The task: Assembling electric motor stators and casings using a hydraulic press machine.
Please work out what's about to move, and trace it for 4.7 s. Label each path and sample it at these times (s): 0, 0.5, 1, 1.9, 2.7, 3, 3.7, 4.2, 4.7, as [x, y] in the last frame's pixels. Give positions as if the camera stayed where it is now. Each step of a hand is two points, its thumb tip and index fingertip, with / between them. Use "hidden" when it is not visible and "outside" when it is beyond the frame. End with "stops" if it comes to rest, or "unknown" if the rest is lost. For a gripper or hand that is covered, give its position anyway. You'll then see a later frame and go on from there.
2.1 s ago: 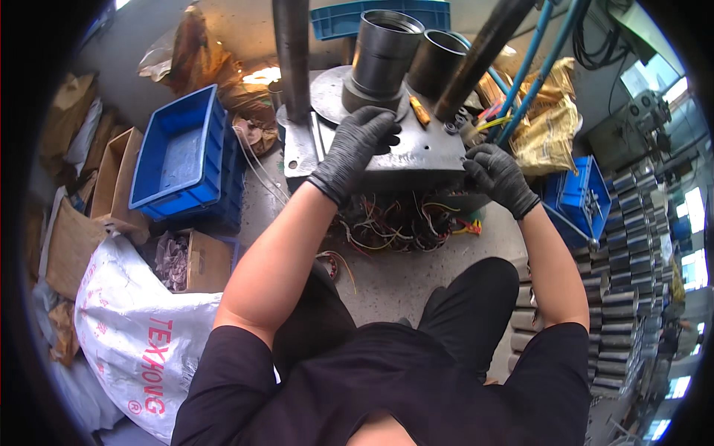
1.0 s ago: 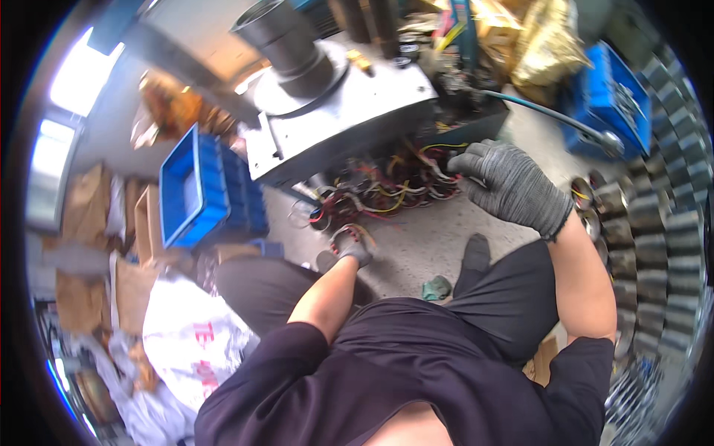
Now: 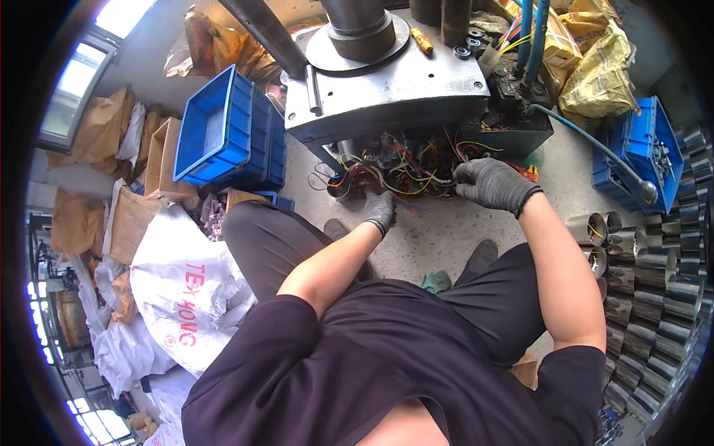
ring-shaped motor stator with red windings and colored leads: hidden [424, 109] [431, 123] [428, 120] [434, 118] [433, 117] [432, 121] [467, 105] [461, 116]
left hand: [387, 192]/[378, 186] [400, 75]/[405, 87] [407, 88]/[422, 94] [396, 87]/[413, 90] [398, 84]/[419, 88] [395, 79]/[411, 84] [404, 91]/[417, 97] [449, 131]/[453, 116] [453, 149]/[457, 142]
right hand: [457, 188]/[456, 178] [471, 105]/[461, 100] [459, 118]/[462, 121] [467, 145]/[470, 148] [477, 114]/[461, 104] [470, 120]/[465, 100] [444, 141]/[462, 93] [476, 109]/[491, 86] [462, 131]/[476, 94]

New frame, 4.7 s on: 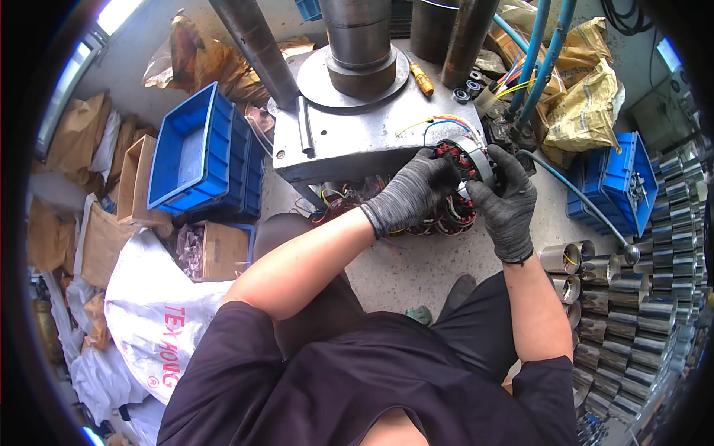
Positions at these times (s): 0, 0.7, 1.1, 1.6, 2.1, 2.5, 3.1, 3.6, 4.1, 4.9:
ring-shaped motor stator with red windings and colored leads: [464, 169] [470, 171] [466, 173] [472, 176] [464, 169] [444, 128] [363, 112] [379, 120] [395, 121] [414, 118]
screwdriver with orange handle: [421, 79] [421, 79] [421, 79] [421, 79] [421, 79] [421, 79] [421, 79] [426, 85] [484, 144] [485, 134]
left hand: [451, 199]/[455, 192] [446, 199]/[454, 182] [453, 191]/[458, 179] [458, 182]/[461, 167] [461, 172]/[451, 163] [432, 134]/[424, 114] [362, 111]/[353, 92] [382, 129]/[375, 90] [384, 133]/[390, 84] [409, 134]/[403, 86]
right hand: [468, 190]/[486, 152] [476, 185]/[495, 148] [470, 192]/[488, 154] [475, 194]/[493, 159] [466, 187]/[486, 157] [446, 163]/[471, 121] [386, 146]/[375, 123] [430, 105]/[425, 88] [491, 155]/[488, 135] [492, 133]/[494, 106]

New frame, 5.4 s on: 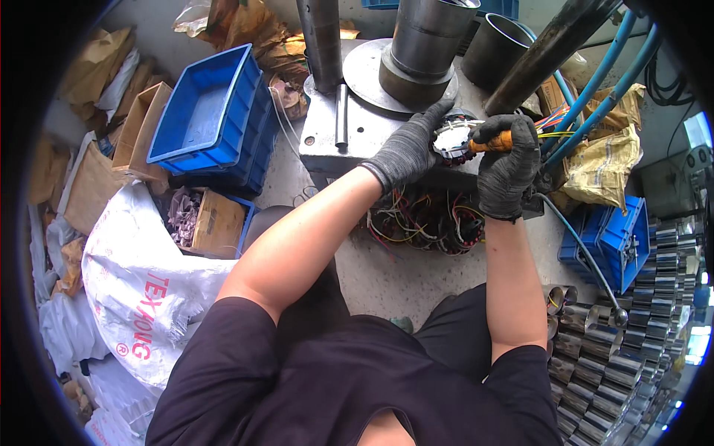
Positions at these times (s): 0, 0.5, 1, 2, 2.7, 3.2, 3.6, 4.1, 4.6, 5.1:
ring-shaped motor stator with red windings and colored leads: [456, 138] [457, 140] [460, 139] [491, 154] [476, 145] [458, 143] [462, 140] [459, 140] [462, 139] [464, 138]
screwdriver with orange handle: [494, 142] [489, 149] [514, 173] [536, 205] [520, 180] [497, 155] [503, 157] [488, 143] [492, 145] [508, 146]
left hand: [456, 156]/[452, 105] [448, 148]/[452, 104] [451, 154]/[449, 104] [480, 203]/[462, 114] [451, 165]/[456, 105] [444, 159]/[438, 101] [451, 157]/[440, 107] [456, 157]/[445, 101] stops
right hand: [524, 124]/[500, 127] [511, 128]/[498, 135] [533, 145]/[519, 148] [505, 195]/[534, 153] [497, 177]/[511, 141] [478, 155]/[480, 136] [516, 121]/[513, 129] [510, 118]/[494, 123] [516, 120]/[503, 127] [531, 125]/[517, 130]

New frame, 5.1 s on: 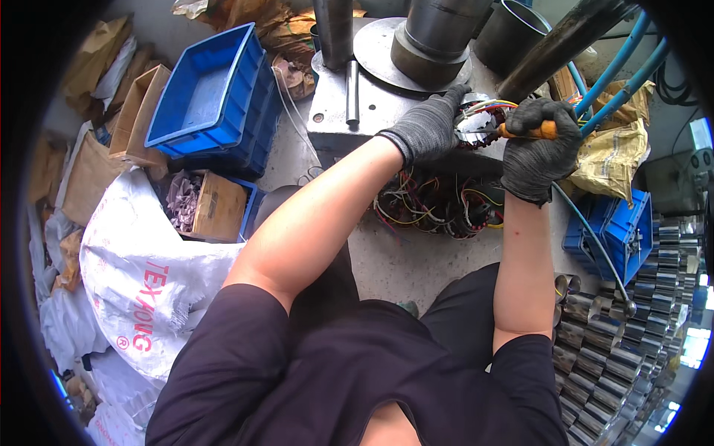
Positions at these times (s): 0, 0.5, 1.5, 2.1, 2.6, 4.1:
screwdriver with orange handle: [527, 130] [515, 130] [508, 128] [505, 130] [544, 155] hidden
left hand: [468, 137]/[462, 85] [464, 139]/[457, 88] [466, 139]/[460, 87] [465, 139]/[458, 91] [462, 137]/[448, 89] [479, 166]/[470, 152]
right hand: [548, 111]/[535, 115] [532, 106]/[518, 113] [534, 107]/[518, 112] [530, 111]/[513, 113] [556, 122]/[548, 122] [488, 130]/[507, 101]

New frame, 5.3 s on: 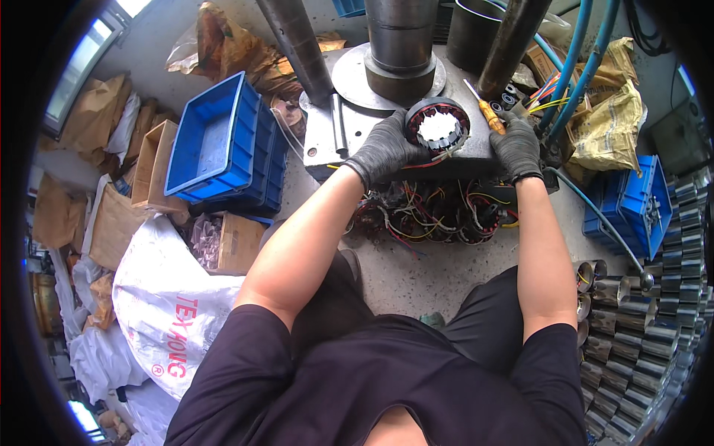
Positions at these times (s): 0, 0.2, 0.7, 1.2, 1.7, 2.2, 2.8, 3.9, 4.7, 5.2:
screwdriver with orange handle: [491, 117] [513, 113] [563, 144] [481, 116] [466, 117] [480, 122] [471, 124] [483, 126] [472, 127] [476, 128]
left hand: [431, 160]/[421, 124] [434, 160]/[419, 123] [438, 156]/[421, 123] [444, 156]/[425, 124] stops
right hand: [495, 128]/[501, 113] [518, 125]/[525, 113] [572, 134]/[570, 116] [506, 85]/[484, 95] [478, 84]/[467, 100] [498, 93]/[483, 109] [483, 97]/[471, 111] [496, 94]/[482, 110] [478, 100]/[469, 112] [484, 97]/[474, 111]

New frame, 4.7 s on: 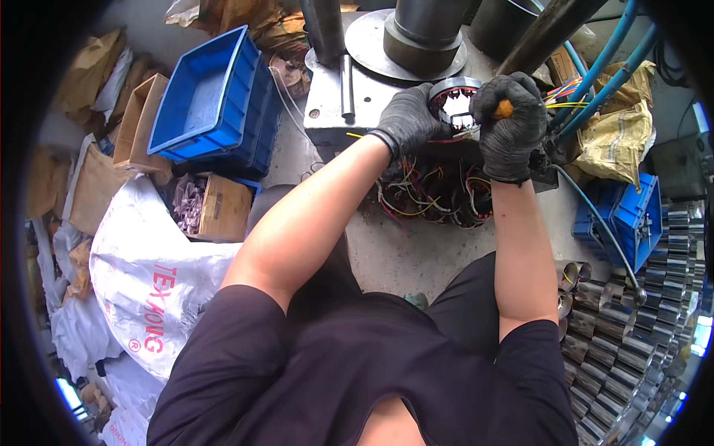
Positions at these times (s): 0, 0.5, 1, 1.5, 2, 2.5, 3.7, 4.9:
right hand: [510, 85]/[497, 94] [517, 83]/[505, 95] [517, 77]/[501, 87] [526, 83]/[505, 92] [518, 79]/[501, 91] [517, 77]/[497, 92] [525, 85]/[507, 95] [517, 80]/[496, 94]

